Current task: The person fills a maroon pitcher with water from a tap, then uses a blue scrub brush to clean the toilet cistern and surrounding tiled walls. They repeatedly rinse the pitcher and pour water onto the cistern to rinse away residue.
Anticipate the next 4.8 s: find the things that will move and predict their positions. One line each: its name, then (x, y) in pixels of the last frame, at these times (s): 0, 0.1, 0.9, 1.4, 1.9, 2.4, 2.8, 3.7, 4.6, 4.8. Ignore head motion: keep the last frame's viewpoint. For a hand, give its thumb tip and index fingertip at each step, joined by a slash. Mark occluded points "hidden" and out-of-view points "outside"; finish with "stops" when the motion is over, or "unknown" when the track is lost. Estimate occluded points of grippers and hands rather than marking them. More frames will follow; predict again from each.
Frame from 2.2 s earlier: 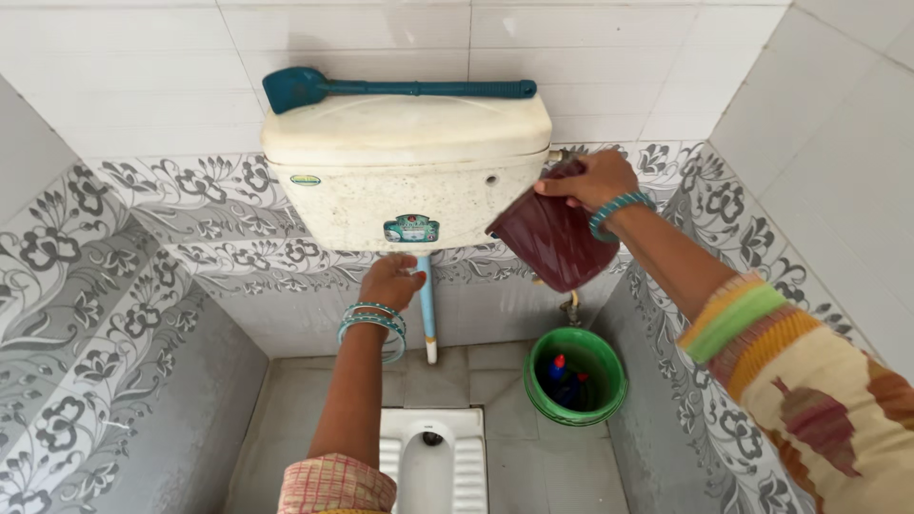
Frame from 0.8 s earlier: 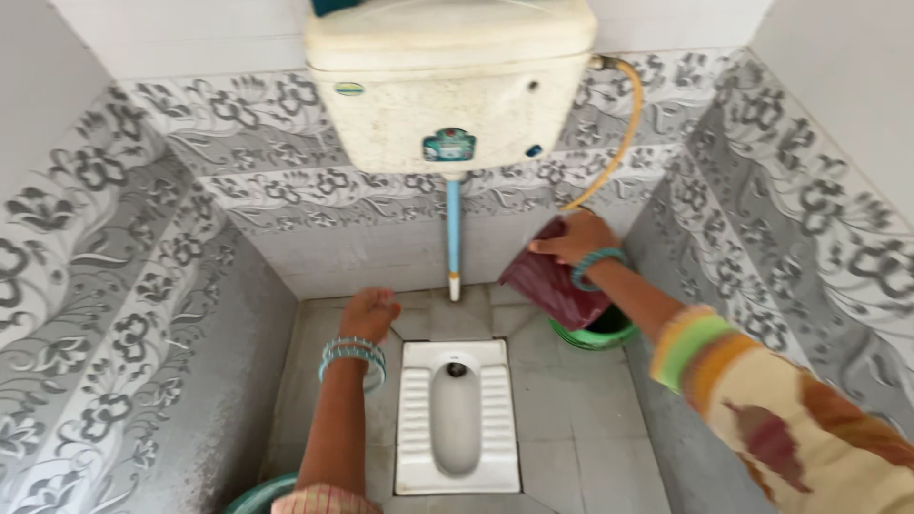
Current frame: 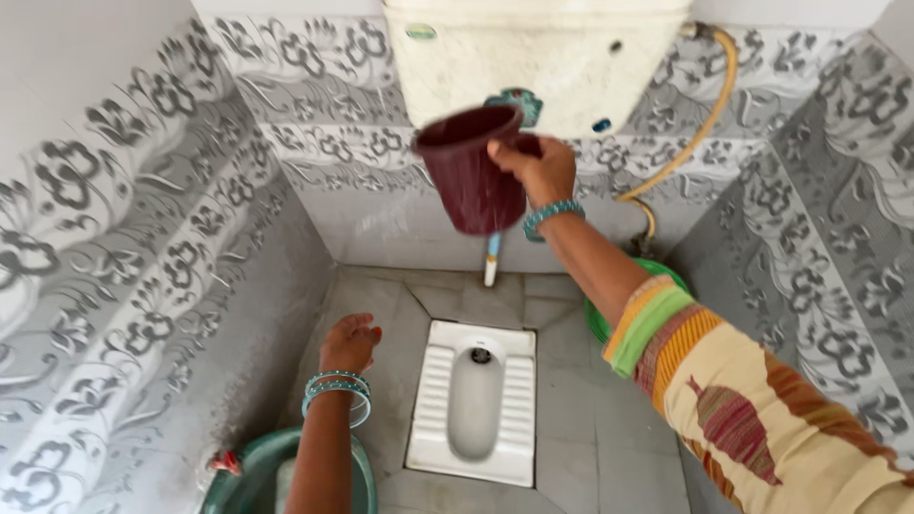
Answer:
maroon plastic pitcher: (474, 168) (488, 217) outside outside outside outside outside outside outside outside
left hand: (374, 334)/(371, 320) (386, 347)/(381, 332) outside outside outside outside outside outside outside outside
right hand: (494, 146)/(506, 148) (505, 199)/(517, 196) outside outside outside outside outside outside outside outside

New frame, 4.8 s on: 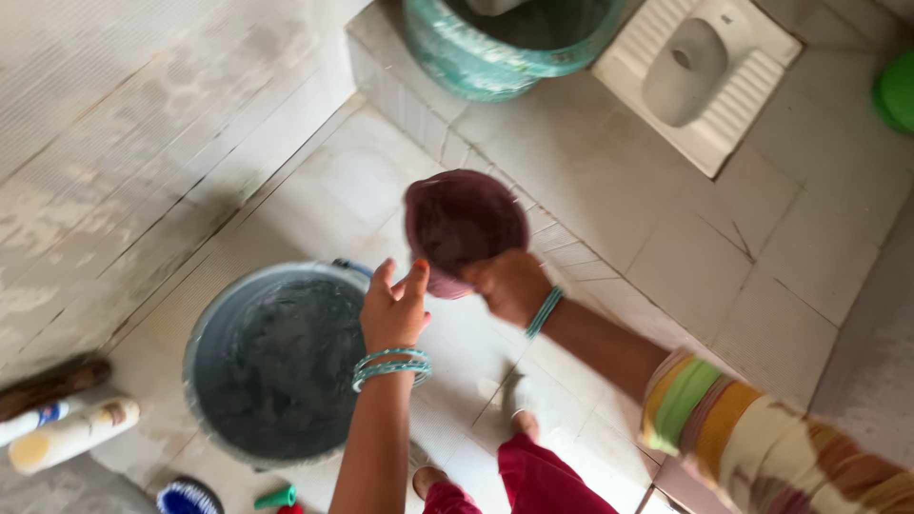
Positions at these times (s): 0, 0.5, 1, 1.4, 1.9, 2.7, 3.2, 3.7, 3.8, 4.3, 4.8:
maroon plastic pitcher: (464, 231) (610, 175) (635, 230) (689, 215) (701, 278) (613, 222) (341, 321) (308, 338) (314, 338) (332, 306) (295, 308)
left hand: (421, 268)/(392, 266) (544, 215)/(531, 215) (605, 215)/(591, 217) (629, 211)/(617, 209) (668, 222)/(657, 220) (522, 224)/(509, 230) (285, 292)/(261, 300) (276, 323)/(267, 330) (279, 323)/(270, 330) (303, 330)/(298, 338) (285, 329)/(294, 346)
right hand: (483, 285)/(468, 284) (602, 204)/(598, 182) (639, 235)/(645, 228) (674, 229)/(680, 231) (748, 268)/(742, 274) (604, 245)/(619, 234) (340, 356)/(348, 336) (299, 337)/(309, 324) (303, 331)/(308, 314) (319, 348)/(331, 336) (321, 357)/(319, 359)

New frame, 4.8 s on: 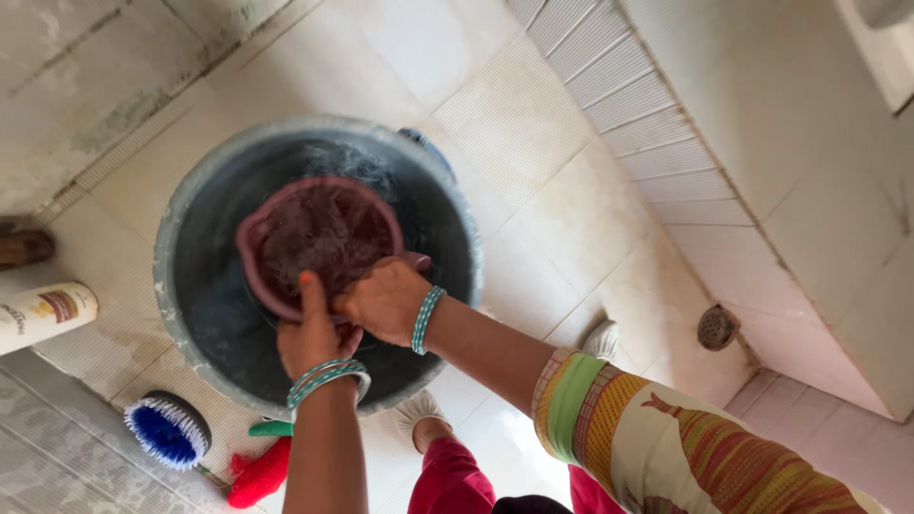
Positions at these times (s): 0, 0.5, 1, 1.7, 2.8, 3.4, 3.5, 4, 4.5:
maroon plastic pitcher: (321, 248) (493, 206) (835, 114) (824, 165) (430, 209) (326, 291) (344, 300) (370, 297) (337, 333)
left hand: (310, 277)/(321, 295) (486, 282)/(453, 269) (762, 170)/(713, 171) (668, 238)/(643, 228) (467, 286)/(473, 287) (370, 351)/(380, 343) (376, 360)/(388, 362) (386, 357)/(395, 356) (346, 338)/(342, 320)
right hand: (355, 312)/(353, 314) (522, 298)/(511, 301) (841, 133)/(833, 106) (828, 221)/(811, 198) (526, 245)/(517, 250) (412, 325)/(413, 323) (414, 330)/(420, 329) (404, 318)/(400, 317) (382, 370)/(326, 327)

